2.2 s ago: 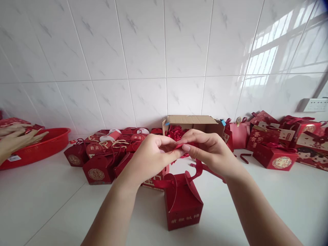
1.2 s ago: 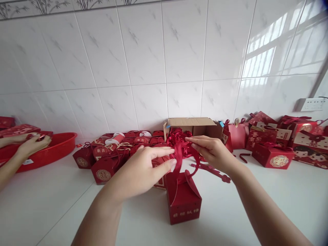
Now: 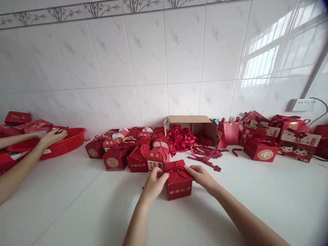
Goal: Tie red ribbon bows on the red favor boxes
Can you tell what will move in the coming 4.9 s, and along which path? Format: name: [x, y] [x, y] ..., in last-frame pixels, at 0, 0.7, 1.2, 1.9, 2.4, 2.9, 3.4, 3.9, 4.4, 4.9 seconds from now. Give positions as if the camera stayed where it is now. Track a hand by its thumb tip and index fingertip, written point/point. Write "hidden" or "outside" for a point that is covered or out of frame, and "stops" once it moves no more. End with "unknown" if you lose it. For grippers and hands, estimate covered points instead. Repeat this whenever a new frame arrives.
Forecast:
dark red favor box with gold lettering: [178, 182] [179, 192] [181, 196] [181, 197] [185, 201] [182, 203] [181, 205] [181, 205] [180, 207] [177, 212]
red satin ribbon: [177, 169] [179, 179] [182, 170] [182, 177] [179, 177] [182, 174] [181, 173] [178, 178] [179, 182] [178, 183]
left hand: [167, 172]/[165, 176] [165, 175]/[158, 182] [177, 169]/[176, 164] [173, 175]/[171, 186] [167, 180]/[167, 183] [182, 161]/[187, 163] [179, 175]/[179, 181] [177, 179]/[177, 176] [176, 179]/[183, 171] [176, 190]/[178, 191]
right hand: [184, 165]/[193, 176] [195, 172]/[201, 180] [188, 173]/[186, 169] [183, 175]/[183, 181] [183, 174]/[184, 180] [179, 183]/[181, 193] [180, 175]/[186, 174] [180, 181]/[177, 178] [179, 184]/[178, 195] [181, 187]/[177, 195]

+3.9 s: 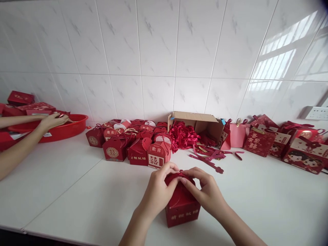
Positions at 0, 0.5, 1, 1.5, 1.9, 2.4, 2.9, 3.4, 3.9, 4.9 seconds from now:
dark red favor box with gold lettering: [182, 205] [183, 208] [179, 213] [184, 224] [185, 219] [185, 220] [186, 221] [184, 220] [185, 221] [187, 219]
red satin ribbon: [180, 176] [182, 180] [181, 181] [188, 194] [185, 192] [184, 200] [185, 201] [187, 196] stops
left hand: [179, 177]/[179, 174] [178, 176]/[186, 169] [178, 188]/[179, 189] [180, 192]/[186, 195] [176, 191]/[182, 194] [177, 197]/[175, 198] [183, 194]/[177, 197] [183, 186]/[175, 191] [187, 187]/[177, 197] [191, 192]/[182, 199]
right hand: [182, 179]/[178, 176] [181, 182]/[179, 194] [183, 185]/[178, 194] [202, 193]/[192, 185] [190, 188]/[186, 188] [192, 196]/[181, 211] [194, 195]/[183, 213] [194, 191]/[186, 214] [194, 182]/[200, 184] [195, 176]/[206, 190]

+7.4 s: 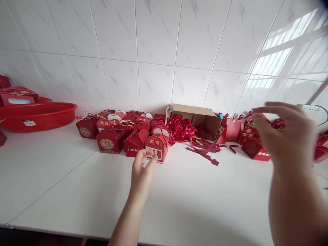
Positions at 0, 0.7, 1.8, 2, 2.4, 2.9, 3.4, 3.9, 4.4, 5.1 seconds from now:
red favor box with cord handles: [156, 148] [156, 148] [169, 166] [167, 168] [168, 181] [168, 181] [168, 183] [161, 186] stops
red satin ribbon: hidden hidden [220, 156] [212, 161] [200, 167] [187, 168] [199, 170] [192, 172] stops
left hand: [156, 155]/[152, 155] [145, 155]/[144, 153] [166, 177]/[178, 176] [170, 159]/[167, 148] [169, 171]/[166, 156] [164, 158]/[164, 163] [166, 167]/[167, 162] [159, 169]/[161, 163] stops
right hand: [246, 116]/[242, 111] [178, 133]/[177, 133] [215, 110]/[207, 117] [190, 135]/[195, 145] [184, 154]/[183, 163] [174, 162]/[167, 159] [189, 154]/[191, 158] [179, 162]/[179, 164] [179, 164]/[180, 165] [177, 164]/[180, 167]

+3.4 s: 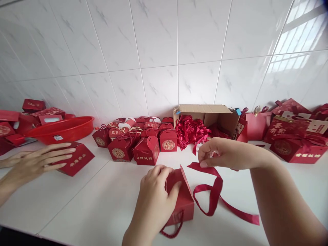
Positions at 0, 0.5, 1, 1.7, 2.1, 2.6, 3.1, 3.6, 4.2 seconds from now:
red favor box with cord handles: [179, 198] [172, 201] [172, 202] [172, 202] [173, 202] [172, 201] [170, 199] [177, 198] [178, 198]
red satin ribbon: [215, 186] [206, 187] [208, 188] [207, 188] [203, 188] [190, 189] [211, 173] [189, 188] [188, 190]
left hand: [176, 180]/[176, 173] [168, 181]/[171, 174] [169, 182]/[173, 174] [170, 182]/[173, 173] [170, 178]/[175, 176] [162, 170]/[165, 170] [153, 181]/[151, 172] [157, 182]/[157, 169] [158, 180]/[157, 168]
right hand: [201, 165]/[204, 169] [190, 175]/[191, 175] [190, 176]/[192, 177] [188, 177]/[192, 179] [183, 179]/[189, 180] [174, 173]/[171, 174] [322, 104]/[263, 130] [168, 169]/[171, 177] [171, 173]/[175, 179]

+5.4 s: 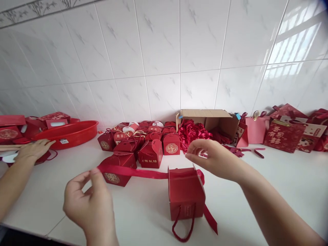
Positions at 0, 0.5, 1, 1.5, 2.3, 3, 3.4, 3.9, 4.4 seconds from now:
red satin ribbon: [159, 175] [185, 171] [201, 175] [187, 181] [204, 183] [186, 171] [186, 171] [185, 170] [188, 176]
left hand: [142, 167]/[142, 172] [171, 169]/[175, 181] [174, 176]/[164, 189] [169, 179]/[155, 191] [164, 179]/[161, 179] [158, 180]/[155, 161] [159, 165]/[161, 162] [149, 165]/[151, 162] [149, 141]/[148, 140]
right hand: [187, 157]/[189, 160] [201, 168]/[201, 173] [208, 169]/[209, 173] [204, 174]/[208, 180] [207, 172]/[206, 173] [210, 172]/[204, 158] [214, 162]/[214, 163] [226, 155]/[223, 158] [235, 132]/[224, 133]

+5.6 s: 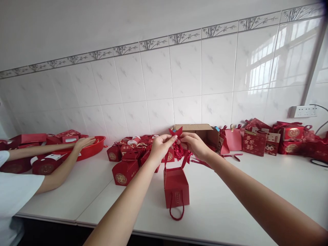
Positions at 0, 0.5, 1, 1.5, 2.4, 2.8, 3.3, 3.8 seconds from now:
red favor box with cord handles: [176, 188] [176, 188] [178, 187] [184, 189] [185, 190] [186, 191] [184, 194] [187, 198]
red satin ribbon: [177, 139] [174, 142] [175, 148] [182, 176] [182, 177] [182, 178] [182, 182] [189, 173]
left hand: [178, 137]/[178, 140] [170, 138]/[171, 137] [162, 145]/[164, 141] [149, 178]/[152, 177] [179, 179]/[171, 185] [179, 179]/[172, 183] [176, 181]/[172, 183] [190, 176]/[189, 175]
right hand: [179, 137]/[180, 143] [180, 142]/[174, 144] [194, 139]/[192, 145] [219, 173]/[217, 174] [190, 174]/[199, 183] [189, 177]/[201, 182] [196, 182]/[203, 189] [194, 168]/[196, 173]

